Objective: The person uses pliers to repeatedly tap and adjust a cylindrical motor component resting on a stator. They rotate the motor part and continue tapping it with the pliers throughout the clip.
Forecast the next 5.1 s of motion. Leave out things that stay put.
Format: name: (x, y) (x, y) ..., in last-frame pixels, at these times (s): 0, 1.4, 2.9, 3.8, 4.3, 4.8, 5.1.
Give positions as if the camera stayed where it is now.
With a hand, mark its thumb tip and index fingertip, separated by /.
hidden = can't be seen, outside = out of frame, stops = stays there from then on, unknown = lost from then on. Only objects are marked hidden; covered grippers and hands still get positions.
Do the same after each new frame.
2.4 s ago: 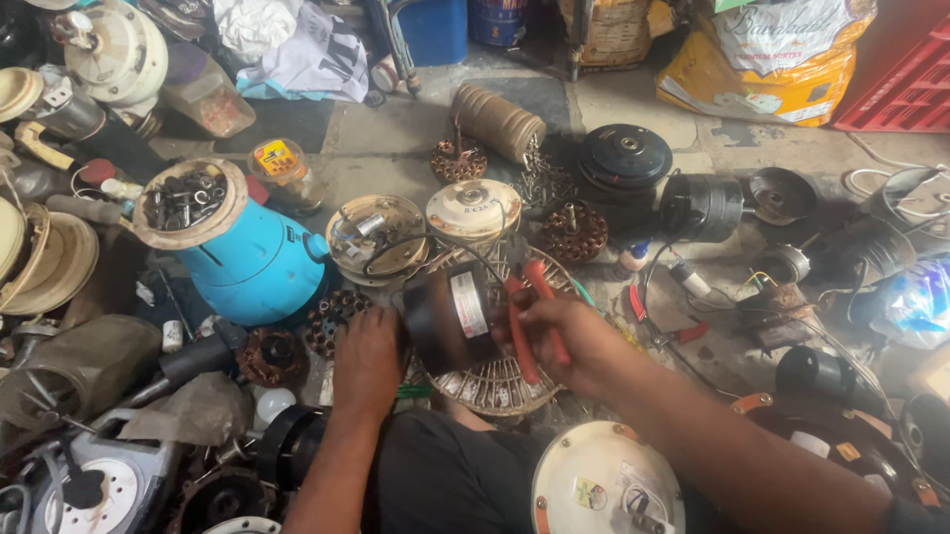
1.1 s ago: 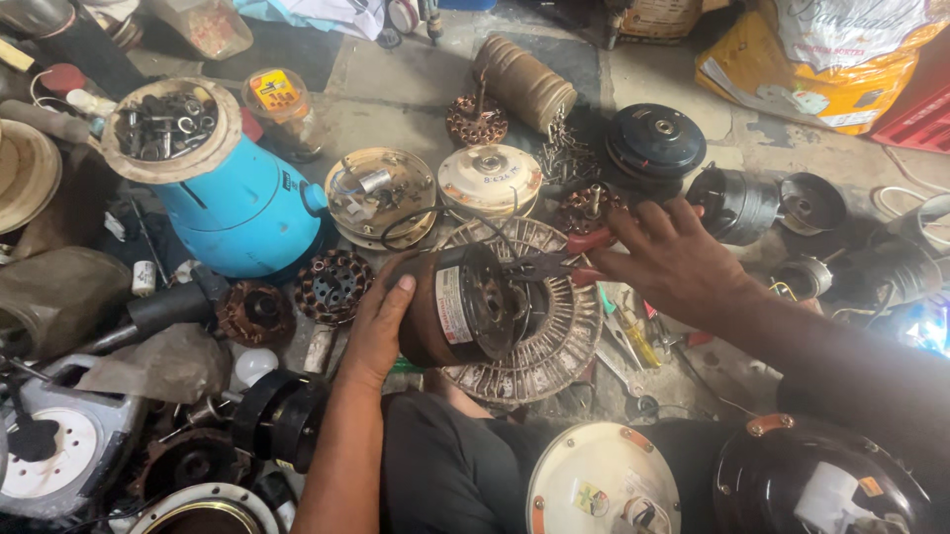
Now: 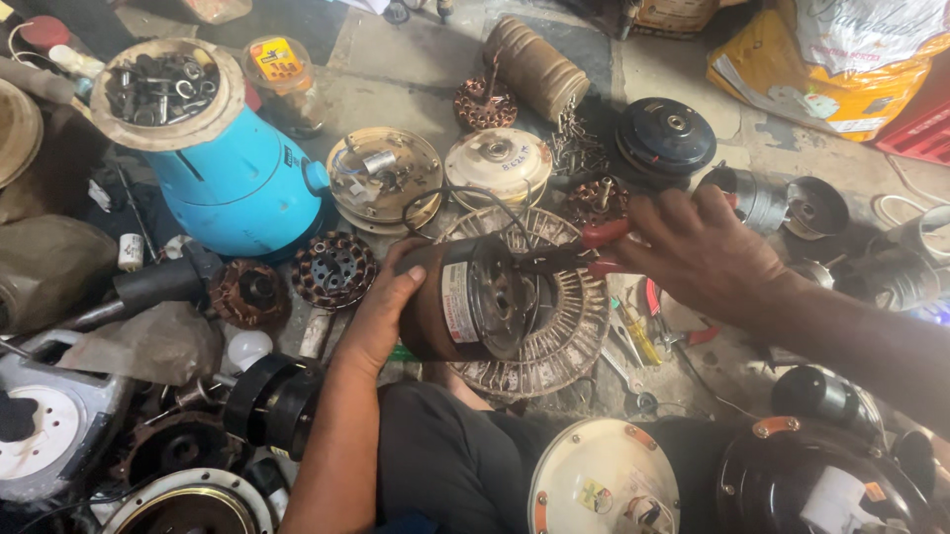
black cylindrical motor with brown band and white label: (462, 300) (460, 308) (496, 319) (508, 305) (518, 308) stops
red-handled combination pliers: (582, 252) (563, 254) (637, 305) (653, 342) (643, 350) (630, 351) (635, 360)
left hand: (414, 272)/(426, 242) (395, 281)/(405, 252) (443, 268)/(448, 250) (431, 296)/(437, 283) (448, 326)/(452, 288) (508, 346)/(460, 295) (507, 346)/(462, 292)
right hand: (648, 264)/(620, 233) (643, 276)/(620, 244) (687, 340)/(650, 302) (710, 386)/(671, 330) (690, 385)/(665, 343) (685, 391)/(663, 360) (677, 397)/(640, 360)

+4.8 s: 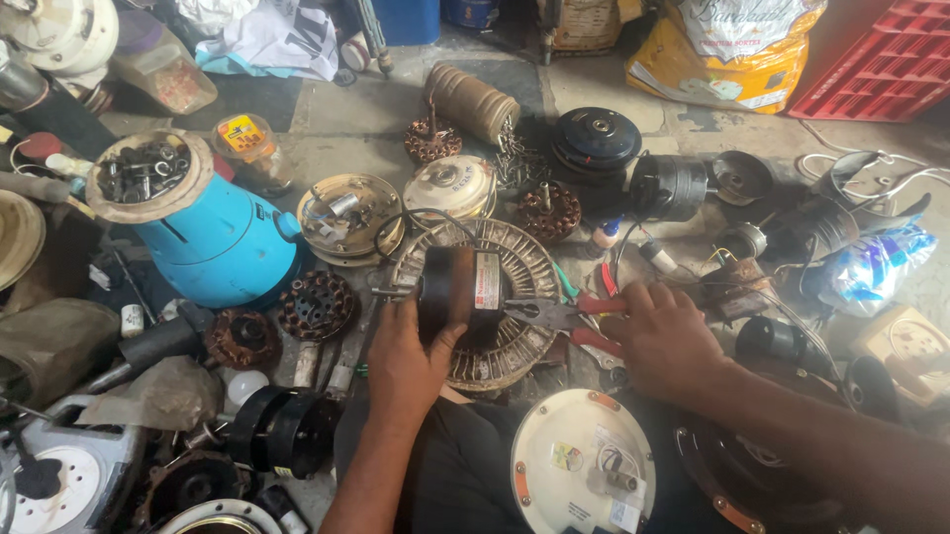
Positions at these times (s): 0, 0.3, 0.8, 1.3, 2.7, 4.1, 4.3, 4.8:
red-handled combination pliers: (573, 319) (574, 324) (572, 326) (570, 322) (581, 335) (550, 302) (538, 335) (514, 364)
left hand: (461, 326)/(415, 290) (461, 327)/(416, 287) (462, 327)/(420, 281) (460, 325)/(419, 280) (390, 269)/(391, 272) (386, 269)/(387, 265) (375, 268)/(382, 268) (387, 279)/(380, 272)
right hand: (624, 345)/(602, 322) (614, 349)/(578, 323) (616, 369)/(579, 334) (601, 347)/(605, 331) (561, 355)/(557, 345) (528, 319)/(529, 317) (520, 338)/(517, 336) (495, 355)/(495, 368)

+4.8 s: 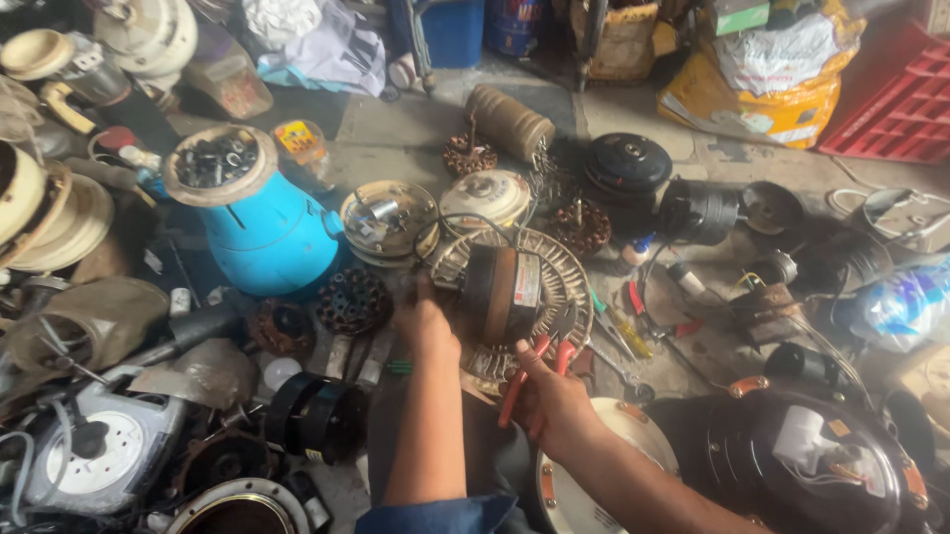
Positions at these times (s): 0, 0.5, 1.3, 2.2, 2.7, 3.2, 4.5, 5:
black cylindrical motor with brown band and white label: (500, 295) (501, 278) (492, 282) (498, 281) (500, 278) (500, 277) (490, 270) (500, 281)
red-handled combination pliers: (545, 360) (579, 308) (545, 377) (589, 372) (557, 355) (573, 366) (572, 294) (589, 220)
left hand: (421, 275)/(414, 269) (423, 273)/(430, 271) (422, 276)/(429, 275) (427, 276)/(428, 278) (416, 273)/(426, 272) (420, 288)/(419, 270) (421, 279)/(399, 286) (514, 327)/(488, 249)
right hand: (527, 351)/(525, 363) (549, 317)/(557, 315) (532, 388)/(527, 394) (571, 382)/(554, 391) (533, 401)/(543, 389) (543, 391)/(552, 371) (519, 330)/(527, 312) (566, 263)/(573, 235)

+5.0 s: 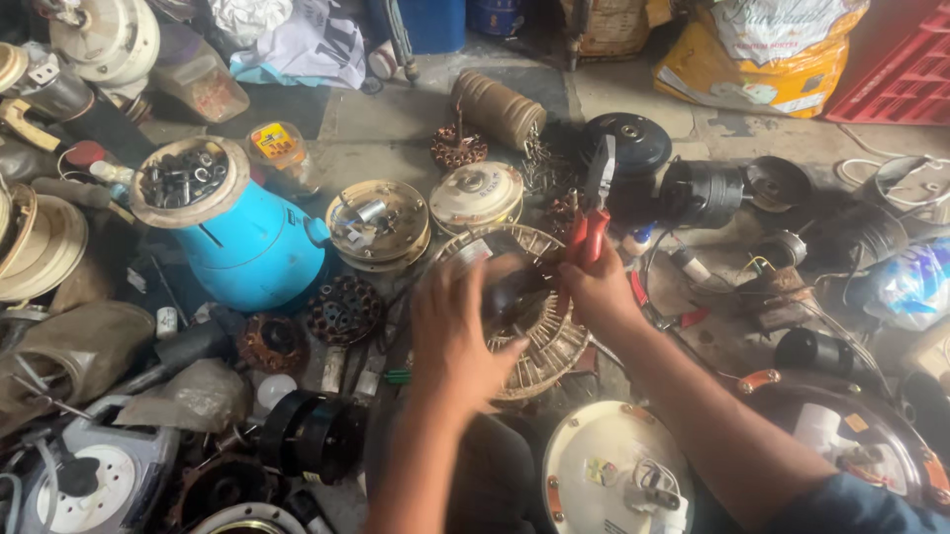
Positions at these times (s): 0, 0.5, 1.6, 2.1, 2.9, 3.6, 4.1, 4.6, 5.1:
black cylindrical motor with brown band and white label: (502, 289) (519, 286) (506, 328) (449, 283) (448, 282) (470, 285) (451, 281) (462, 295) (463, 299)
red-handled combination pliers: (592, 220) (642, 302) (579, 249) (573, 273) (563, 311) (548, 294) (546, 294) (617, 263) (680, 259)
left hand: (519, 340)/(487, 260) (510, 287)/(459, 248) (489, 313)/(462, 280) (396, 302)/(390, 279) (469, 287)/(396, 264) (492, 293)/(423, 259) (464, 287)/(400, 262) (419, 297)/(394, 269) (426, 301)/(405, 269)
right hand: (570, 267)/(576, 236) (604, 329)/(629, 294) (612, 295)/(617, 269) (585, 354)/(588, 309) (548, 330)/(564, 280) (536, 327)/(531, 309) (547, 295)/(549, 297) (591, 322)/(604, 282) (587, 294)/(606, 248)

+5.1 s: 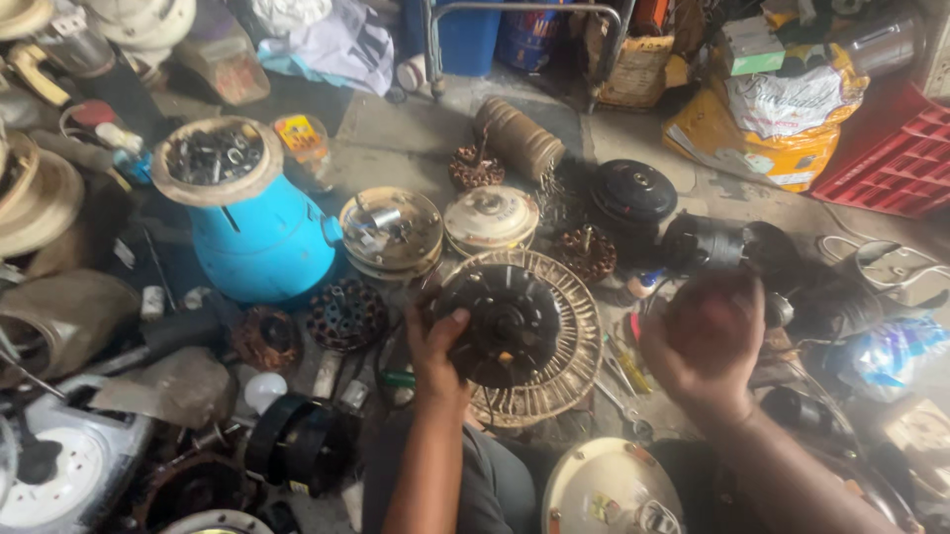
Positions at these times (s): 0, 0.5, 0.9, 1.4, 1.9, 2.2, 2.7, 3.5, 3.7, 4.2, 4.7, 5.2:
black cylindrical motor with brown band and white label: (496, 325) (488, 302) (496, 321) (484, 304) (487, 305) (490, 316) (486, 311) (497, 338) (526, 312) (535, 316) (516, 312) (525, 321)
red-handled combination pliers: (715, 311) (627, 361) (590, 393) (631, 373) (629, 363) (622, 370) (574, 353) (569, 324) (638, 316) (608, 293) (616, 324) (650, 337)
left hand: (463, 323)/(439, 288) (474, 298)/(423, 290) (467, 305)/(409, 294) (513, 318)/(448, 284) (513, 323)/(446, 282) (513, 331)/(445, 286) (507, 331)/(431, 283) (515, 341)/(464, 289) (541, 355)/(519, 268) (513, 361)/(503, 297) (439, 328)/(442, 331) (464, 316)/(463, 300)
right hand: (621, 334)/(643, 293) (606, 413)/(627, 374) (577, 431)/(591, 376) (571, 337)/(573, 353) (552, 338)/(549, 327) (539, 332)/(537, 328) (584, 405)/(592, 348) (589, 370)/(596, 330) (614, 366)/(620, 328) (579, 328)/(597, 307) (581, 359)/(582, 344) (639, 382)/(652, 332)

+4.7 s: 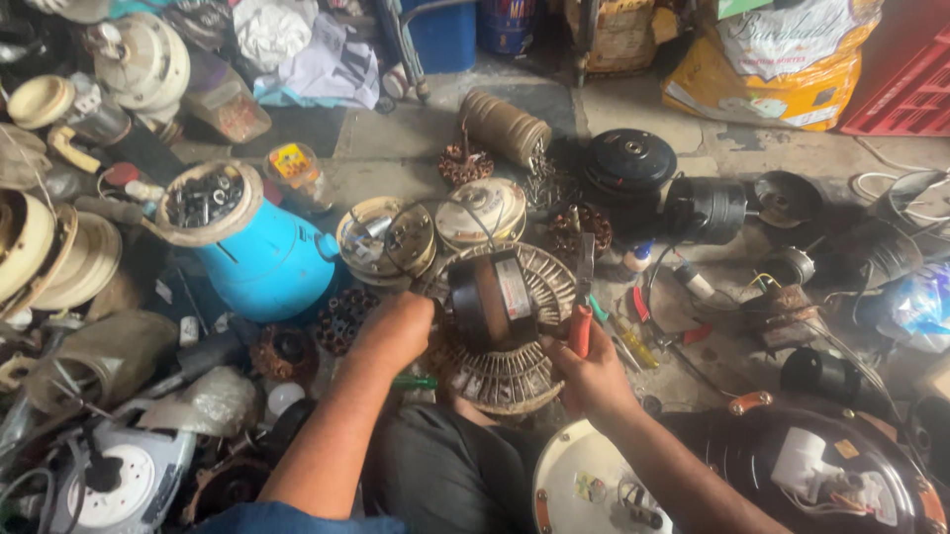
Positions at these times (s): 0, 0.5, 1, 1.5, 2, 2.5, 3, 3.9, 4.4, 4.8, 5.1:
red-handled combination pliers: (582, 304) (619, 314) (622, 298) (612, 301) (617, 307) (611, 307) (612, 308) (613, 312) (613, 320) (628, 276) (600, 275)
left hand: (415, 324)/(420, 326) (433, 311)/(433, 294) (444, 315)/(442, 308) (467, 324)/(454, 301) (493, 322)/(465, 288) (474, 323)/(457, 291) (474, 320)/(458, 290) (472, 325)/(458, 293) (466, 305)/(463, 281) (427, 301)/(433, 292) (422, 287)/(432, 287)
right hand: (546, 342)/(551, 326) (607, 361)/(623, 308) (656, 314)/(630, 284) (658, 312)/(630, 284) (660, 326)/(643, 301) (660, 328)/(617, 311) (653, 318)/(631, 293) (666, 323)/(637, 296) (660, 341)/(631, 328) (657, 302)/(626, 277) (638, 291)/(596, 281)

